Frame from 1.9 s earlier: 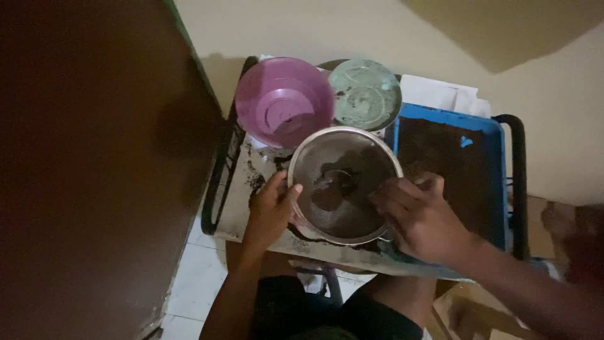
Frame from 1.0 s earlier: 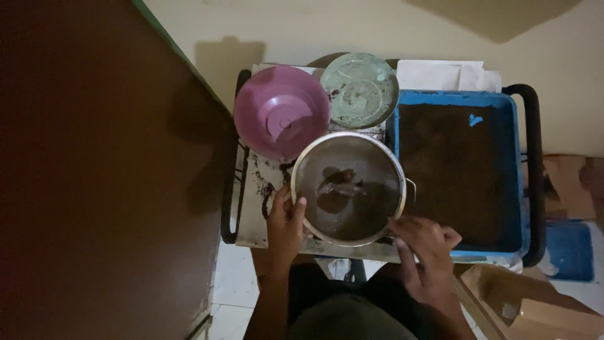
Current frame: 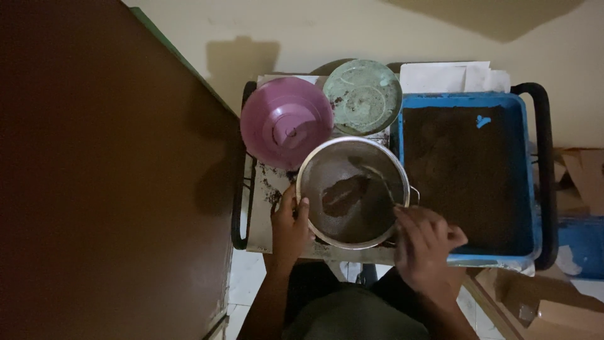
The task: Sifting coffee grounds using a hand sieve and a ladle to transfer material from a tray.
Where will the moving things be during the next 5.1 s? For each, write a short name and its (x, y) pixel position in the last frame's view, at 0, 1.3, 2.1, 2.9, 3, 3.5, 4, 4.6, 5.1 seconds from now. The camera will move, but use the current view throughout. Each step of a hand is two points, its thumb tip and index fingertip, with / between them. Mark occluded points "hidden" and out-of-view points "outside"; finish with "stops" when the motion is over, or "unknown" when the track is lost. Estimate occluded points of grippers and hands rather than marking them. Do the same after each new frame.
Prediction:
small metal ladle: (388, 194) (364, 217) (392, 203) (386, 207) (382, 208) (398, 197) (402, 199) (389, 211) (399, 203)
left hand: (306, 203)/(299, 184) (307, 204)/(305, 184) (308, 204)/(304, 186) (310, 208)/(305, 187) (310, 207)/(305, 187) (309, 207)/(307, 186) (311, 207)/(307, 183) stops
right hand: (398, 233)/(398, 207) (377, 249)/(370, 230) (402, 245)/(402, 215) (396, 232)/(394, 214) (390, 231)/(389, 213) (407, 231)/(407, 211) (416, 232)/(416, 212) (406, 234)/(400, 215) (412, 230)/(410, 214)

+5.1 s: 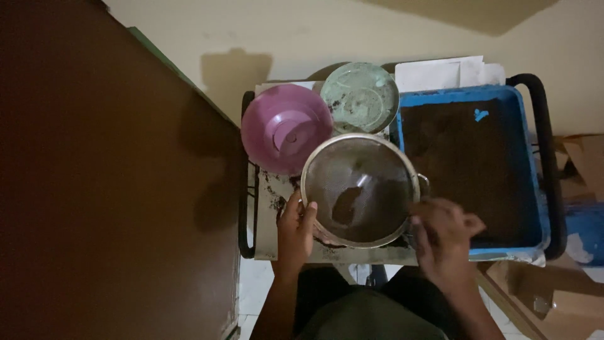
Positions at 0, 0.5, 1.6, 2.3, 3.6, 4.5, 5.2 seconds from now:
small metal ladle: (398, 198) (402, 193) (387, 207) (393, 201) (390, 210) (386, 209) (384, 207)
right hand: (413, 224)/(410, 208) (415, 218)/(411, 205) (408, 225)/(399, 214) (412, 225)/(404, 208) (414, 233)/(401, 216) (409, 230)/(399, 219) (403, 231)/(395, 211)

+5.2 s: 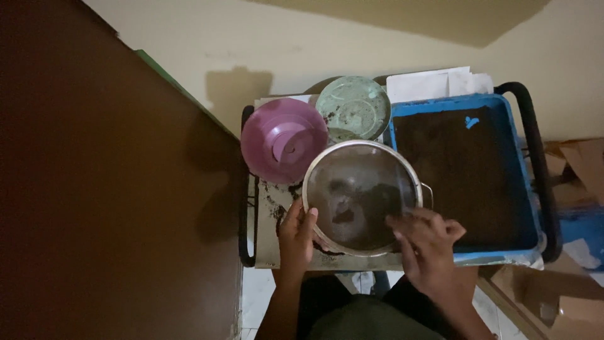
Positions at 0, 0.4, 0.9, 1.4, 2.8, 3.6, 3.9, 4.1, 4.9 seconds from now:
round metal mesh sieve: (362, 197) (357, 197) (357, 197) (357, 196) (359, 194) (357, 196) (354, 195) (353, 190) (489, 146)
small metal ladle: (377, 213) (373, 216) (380, 210) (391, 208) (422, 195) (386, 215) (391, 211) (442, 186) outside
left hand: (313, 212)/(314, 196) (311, 213)/(310, 193) (312, 213)/(313, 195) (310, 213)/(311, 196) (310, 213)/(308, 194) (309, 214)/(304, 193) (307, 216)/(301, 195) (304, 214)/(300, 192) (407, 196)/(408, 174)
right hand: (397, 237)/(389, 217) (401, 242)/(389, 229) (403, 239)/(395, 227) (415, 235)/(406, 225) (443, 229)/(440, 215) (411, 247)/(401, 233) (418, 240)/(410, 233) (483, 226)/(478, 215) outside

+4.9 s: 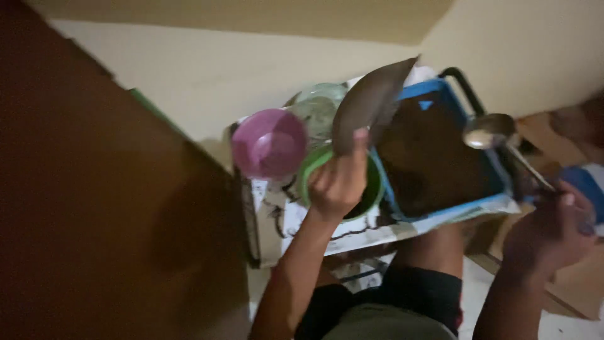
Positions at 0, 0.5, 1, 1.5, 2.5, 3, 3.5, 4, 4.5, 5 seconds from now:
round metal mesh sieve: (370, 106) (400, 98) (345, 103) (294, 175) (299, 191) (301, 189) (298, 190) (296, 189) (301, 186) (303, 184)
small metal ladle: (525, 164) (545, 182) (501, 175) (447, 151) (427, 153) (367, 155) (441, 151) (425, 150) (423, 151) (400, 147)
left hand: (332, 167)/(321, 146) (329, 134)/(318, 110) (299, 139)/(282, 116) (261, 207)/(239, 190) (276, 225)/(263, 215) (281, 220)/(264, 210) (261, 229)/(259, 218) (263, 227)/(262, 215) (283, 221)/(259, 212) (286, 226)/(255, 212)
right hand: (562, 186)/(565, 180) (560, 189)/(559, 187) (527, 186)/(526, 186) (464, 150)/(466, 159) (434, 169)/(435, 161) (387, 188)/(384, 179) (448, 172)/(449, 162) (430, 169)/(431, 159) (433, 175)/(436, 164) (414, 178)/(412, 165)

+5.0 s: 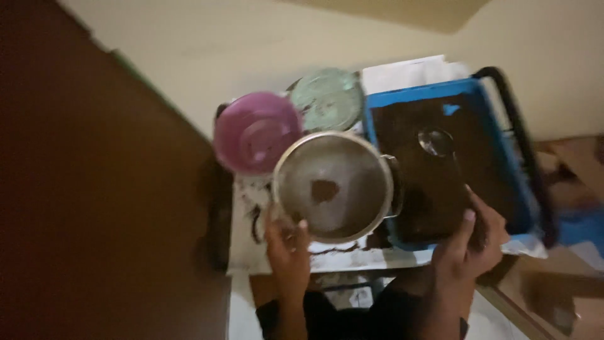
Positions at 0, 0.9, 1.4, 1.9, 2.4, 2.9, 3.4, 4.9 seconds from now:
small metal ladle: (459, 171) (484, 183) (442, 173) (491, 184) (480, 185) (449, 176) (504, 188) (492, 184)
right hand: (469, 211)/(469, 195) (486, 208)/(492, 195) (459, 219)/(460, 206) (494, 212)/(499, 197) (491, 211)/(493, 200) (466, 220)/(464, 206) (505, 217)/(512, 200) (495, 211)/(498, 197)

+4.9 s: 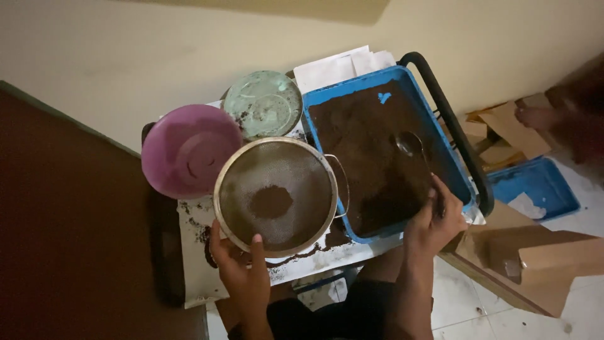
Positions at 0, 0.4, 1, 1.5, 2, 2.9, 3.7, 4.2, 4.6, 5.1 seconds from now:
small metal ladle: (428, 166) (420, 170) (373, 171) (439, 170) (426, 171) (424, 166) (435, 171) (424, 170) (375, 172) (435, 168)
right hand: (434, 192)/(434, 178) (425, 191)/(427, 178) (392, 214)/(394, 201) (447, 199)/(449, 182) (430, 193)/(433, 179) (433, 204)/(433, 187) (438, 194)/(440, 179) (435, 201)/(438, 188) (393, 212)/(387, 192) (440, 197)/(442, 180)

